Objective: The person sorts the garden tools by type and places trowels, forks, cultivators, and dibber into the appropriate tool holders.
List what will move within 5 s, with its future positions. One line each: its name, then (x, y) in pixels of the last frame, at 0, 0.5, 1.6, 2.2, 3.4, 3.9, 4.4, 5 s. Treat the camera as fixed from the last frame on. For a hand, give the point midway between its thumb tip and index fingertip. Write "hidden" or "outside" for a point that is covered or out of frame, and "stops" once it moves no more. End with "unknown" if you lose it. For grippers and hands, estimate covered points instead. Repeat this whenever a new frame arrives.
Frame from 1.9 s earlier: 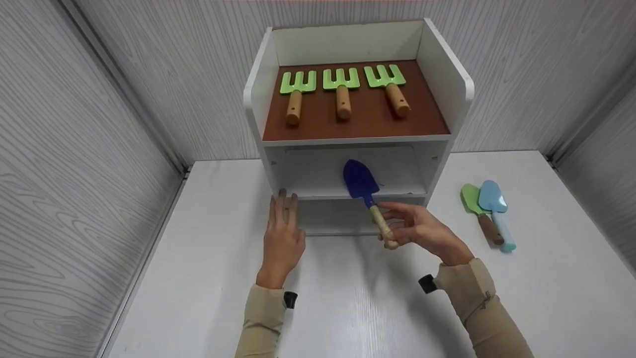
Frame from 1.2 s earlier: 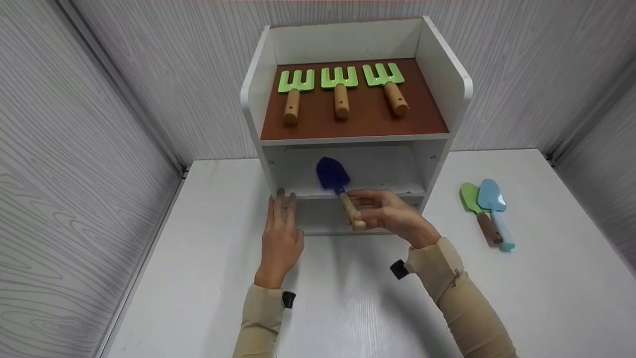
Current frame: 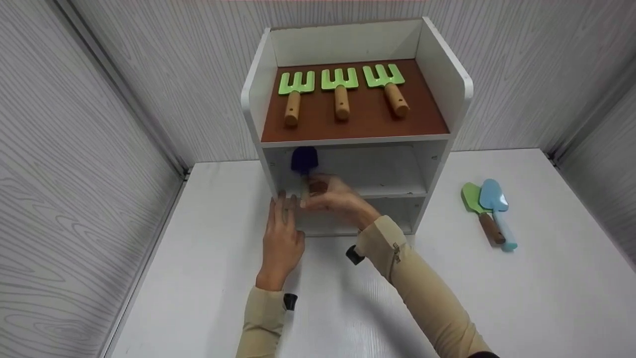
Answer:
right hand: (300, 186) (299, 189) (352, 197) (377, 204) (441, 211) (462, 209) (482, 209) (493, 208)

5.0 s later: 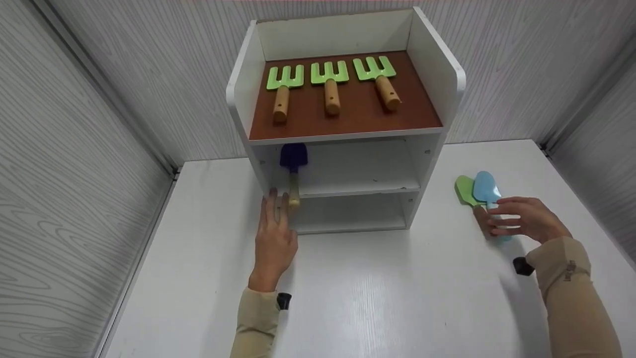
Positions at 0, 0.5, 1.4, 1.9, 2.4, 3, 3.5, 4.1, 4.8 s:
green trowel with brown wooden handle: (474, 204) (474, 204) (474, 204) (470, 206) (468, 206) (466, 209) (462, 211) (461, 206) (465, 207)
right hand: (487, 201) (493, 201) (479, 211) (469, 214) (468, 213) (465, 214) (462, 218) (462, 215) (470, 218)

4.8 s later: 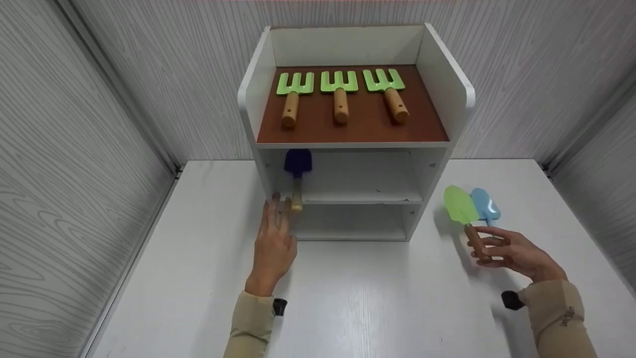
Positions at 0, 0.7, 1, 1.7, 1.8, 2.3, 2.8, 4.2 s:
green trowel with brown wooden handle: (467, 223) (465, 229) (465, 233) (458, 240) (455, 240) (439, 236) (419, 223) (383, 196)
right hand: (471, 234) (475, 242) (477, 246) (473, 255) (471, 254) (454, 249) (437, 237) (388, 211)

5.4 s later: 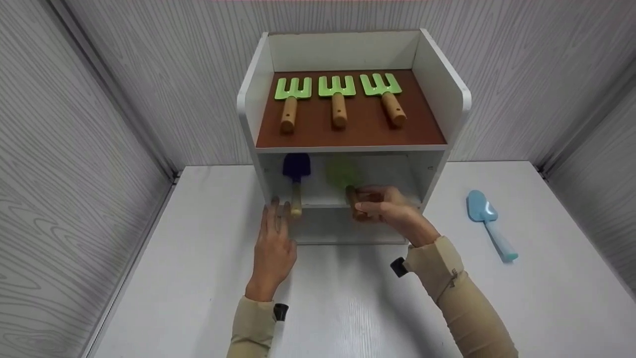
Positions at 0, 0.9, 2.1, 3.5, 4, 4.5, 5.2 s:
green trowel with brown wooden handle: (348, 185) (337, 178) stops
right hand: (351, 194) (333, 184) (387, 203) (437, 208) (457, 208) (477, 209) (497, 211)

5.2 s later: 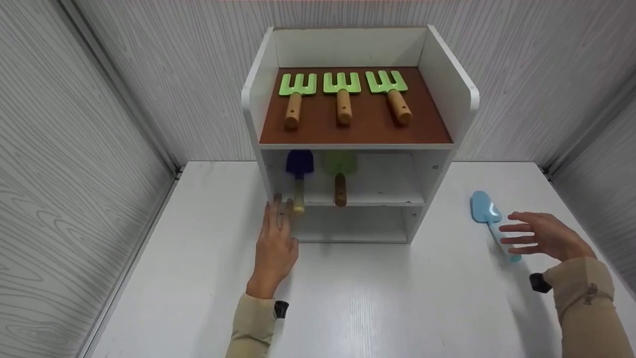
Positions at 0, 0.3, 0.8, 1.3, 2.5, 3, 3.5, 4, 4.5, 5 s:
light blue trowel: (492, 225) (492, 225) (492, 225) (492, 225) (491, 226) (489, 226) (488, 223) (487, 223) (486, 220) (480, 221)
right hand: (502, 212) (515, 210) (522, 218) (513, 233) (493, 235) (489, 237) stops

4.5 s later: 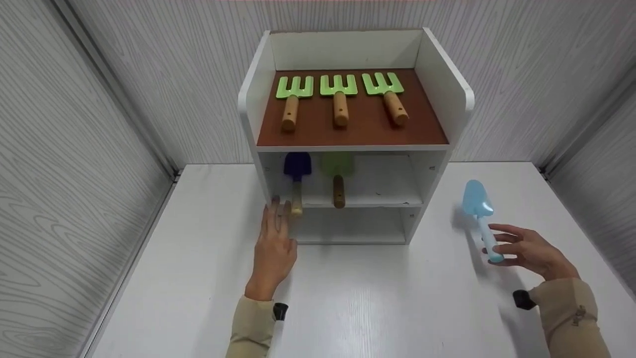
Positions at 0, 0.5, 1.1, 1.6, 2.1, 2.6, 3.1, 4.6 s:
light blue trowel: (482, 220) (476, 220) (475, 226) (471, 234) (465, 240) (450, 235) (435, 224) hidden
right hand: (483, 233) (482, 236) (483, 243) (483, 252) (480, 258) (467, 252) (451, 242) unknown

